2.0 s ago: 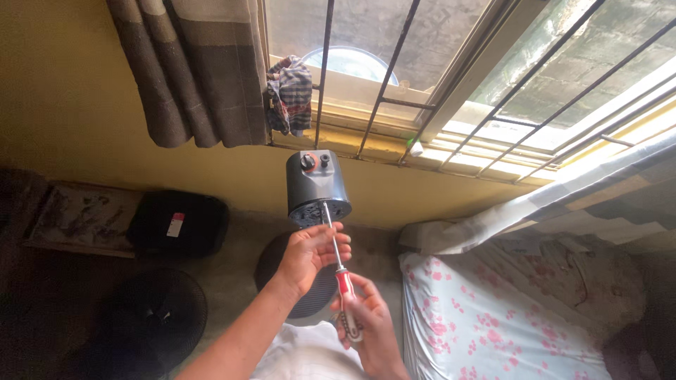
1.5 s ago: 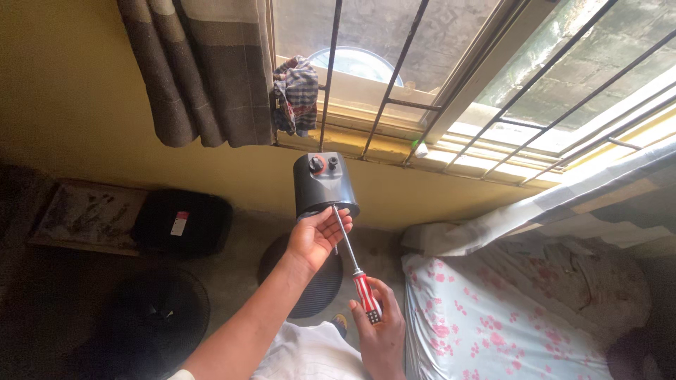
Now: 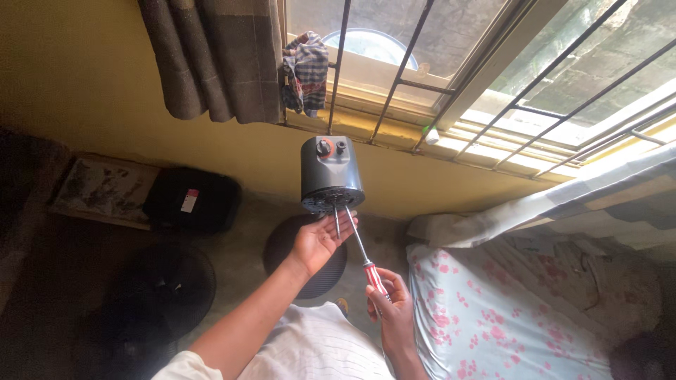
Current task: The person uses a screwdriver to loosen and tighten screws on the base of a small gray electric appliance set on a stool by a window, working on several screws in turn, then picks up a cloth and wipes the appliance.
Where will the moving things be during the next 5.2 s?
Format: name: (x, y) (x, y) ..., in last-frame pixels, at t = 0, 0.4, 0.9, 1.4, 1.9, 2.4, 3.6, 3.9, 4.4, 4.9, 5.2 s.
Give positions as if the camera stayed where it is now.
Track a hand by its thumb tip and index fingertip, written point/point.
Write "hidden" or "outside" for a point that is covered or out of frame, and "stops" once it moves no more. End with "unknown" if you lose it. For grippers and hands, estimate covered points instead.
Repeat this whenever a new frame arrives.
screwdriver with red and white flag-pattern handle: (370, 268) (373, 268) (371, 266) (366, 264) (363, 257) (361, 260) (359, 260) (361, 262) (362, 260) (361, 263) (366, 260)
left hand: (327, 216)/(345, 213) (332, 209)/(351, 206) (332, 207)/(350, 205) (332, 205)/(350, 204) (358, 241)/(361, 244) (352, 245)/(361, 249) (354, 237)/(356, 233) (351, 234)/(359, 236) (350, 228)/(359, 226) (356, 236)/(360, 234) (358, 238)/(362, 240)
right hand: (369, 289)/(373, 272) (371, 287)/(375, 271) (369, 285)/(373, 269) (375, 280)/(368, 268) (367, 278)/(375, 262) (375, 286)/(372, 268) (384, 285)/(369, 277) (372, 284)/(372, 275) (373, 283)/(370, 267) (363, 286)/(377, 263) (370, 284)/(381, 265)

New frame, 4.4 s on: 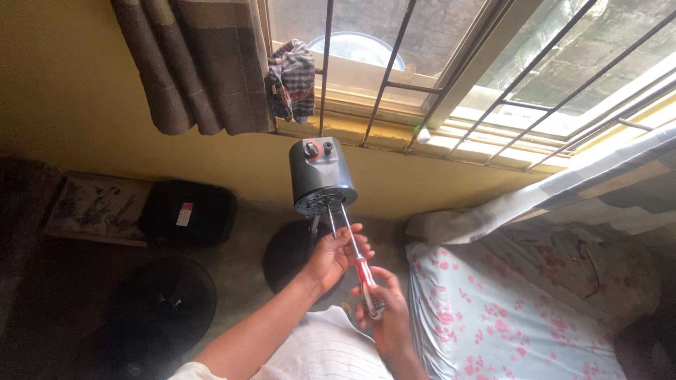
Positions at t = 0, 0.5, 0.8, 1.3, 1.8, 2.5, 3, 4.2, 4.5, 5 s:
screwdriver with red and white flag-pattern handle: (361, 264) (361, 267) (366, 263) (361, 265) (360, 265) (364, 267) (373, 266) (381, 265) (379, 261) (373, 259)
left hand: (347, 233)/(356, 230) (353, 239)/(357, 238) (356, 242)/(360, 243) (354, 242)/(359, 245) (352, 244)/(360, 247) (327, 222)/(339, 216) (328, 212)/(343, 208) (336, 209)/(339, 209) stops
right hand: (373, 286)/(369, 270) (364, 290)/(377, 265) (371, 288)/(381, 267) (381, 288)/(379, 284) (371, 289)/(369, 276) (375, 288)/(378, 277) (374, 294)/(381, 293) (389, 293)/(399, 296) (387, 288)/(397, 289) (382, 284)/(390, 285)

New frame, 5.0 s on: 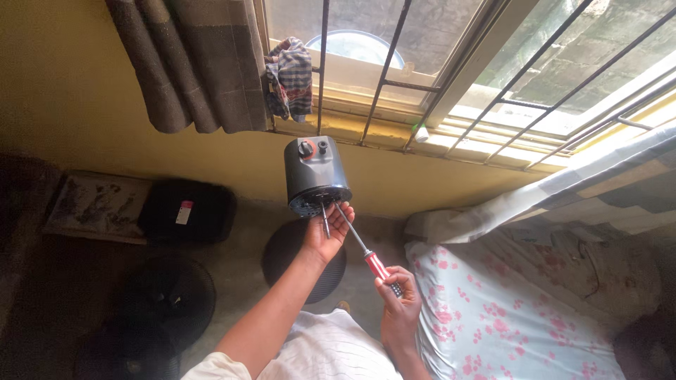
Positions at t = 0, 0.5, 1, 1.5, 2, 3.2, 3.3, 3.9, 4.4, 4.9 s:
screwdriver with red and white flag-pattern handle: (371, 258) (367, 257) (354, 262) (358, 260) (356, 259) (356, 262) (359, 260) (354, 262) (351, 263) (364, 260)
left hand: (330, 205)/(338, 205) (339, 235)/(348, 233) (340, 234)/(347, 233) (355, 246)/(357, 243) (346, 239)/(354, 236) (346, 237)/(355, 239) (354, 238)/(357, 237) (345, 236)/(352, 231) (342, 239)/(350, 236) (321, 224)/(333, 217)
right hand: (379, 283)/(388, 284) (380, 278)/(385, 277) (367, 278)/(367, 266) (355, 278)/(372, 260) (379, 279)/(372, 269) (371, 285)/(369, 271) (363, 291)/(377, 265) (357, 292)/(366, 268) (374, 284)/(362, 270) (366, 289)/(375, 278)

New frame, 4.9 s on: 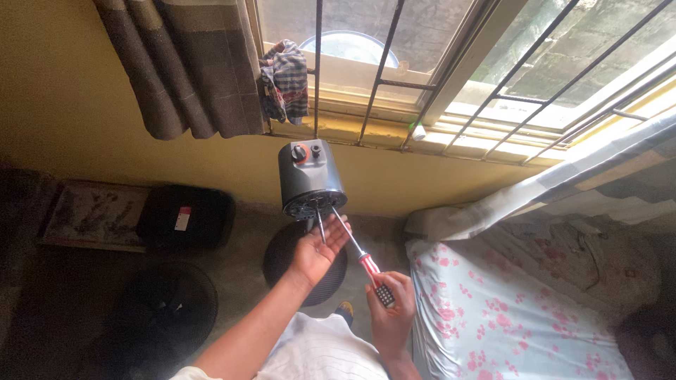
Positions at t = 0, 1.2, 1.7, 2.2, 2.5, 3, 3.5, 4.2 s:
screwdriver with red and white flag-pattern handle: (365, 261) (373, 257) (370, 257) (367, 256) (357, 259) (356, 263) (351, 261) (350, 261)
left hand: (321, 226)/(333, 218) (324, 207)/(334, 206) (324, 207)/(333, 205) (348, 239)/(354, 242) (344, 241)/(350, 245) (350, 240)/(356, 243) (341, 242)/(350, 242) (340, 236)/(346, 235)
right hand: (369, 289)/(377, 278) (376, 285)/(383, 273) (379, 286)/(376, 273) (370, 285)/(371, 274) (356, 287)/(363, 272) (349, 287)/(364, 265) (375, 286)/(356, 270) (369, 278)/(354, 274)

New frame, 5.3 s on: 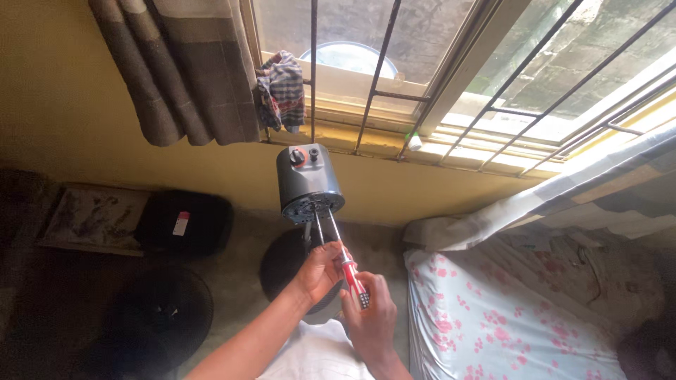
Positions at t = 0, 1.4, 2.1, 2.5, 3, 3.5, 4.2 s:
left hand: (338, 242)/(343, 247) (336, 243)/(342, 241) (334, 240)/(340, 236) (338, 245)/(343, 242) (316, 251)/(325, 235) (314, 225)/(321, 215) (337, 248)/(346, 245)
right hand: (343, 287)/(357, 276) (366, 291)/(349, 273) (373, 279)/(349, 275) (351, 286)/(351, 266) (351, 283)/(360, 266) (366, 277)/(349, 264) (347, 277)/(355, 263)

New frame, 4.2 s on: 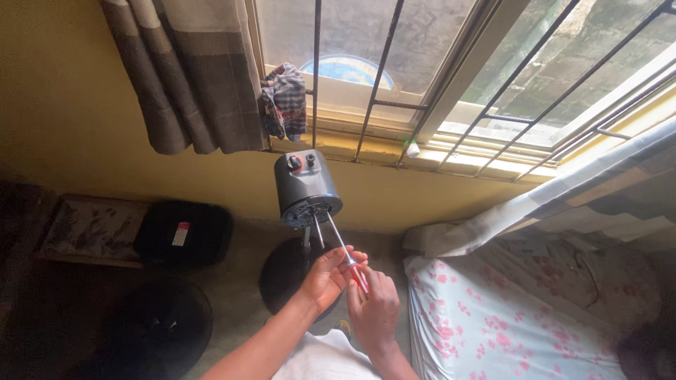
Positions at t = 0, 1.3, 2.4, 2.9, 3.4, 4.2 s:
screwdriver with red and white flag-pattern handle: (353, 267) (344, 287) (338, 282) (328, 278) (311, 280) (311, 280)
left hand: (340, 254)/(348, 251) (296, 233)/(306, 225) (298, 234)/(307, 226) (297, 237)/(311, 234) (306, 248)/(312, 254) (310, 249)/(318, 258)
right hand: (351, 281)/(358, 267) (343, 307)/(347, 289) (336, 298)/(335, 287) (341, 287)/(321, 289) (311, 289)/(308, 292) (308, 293)/(303, 285)

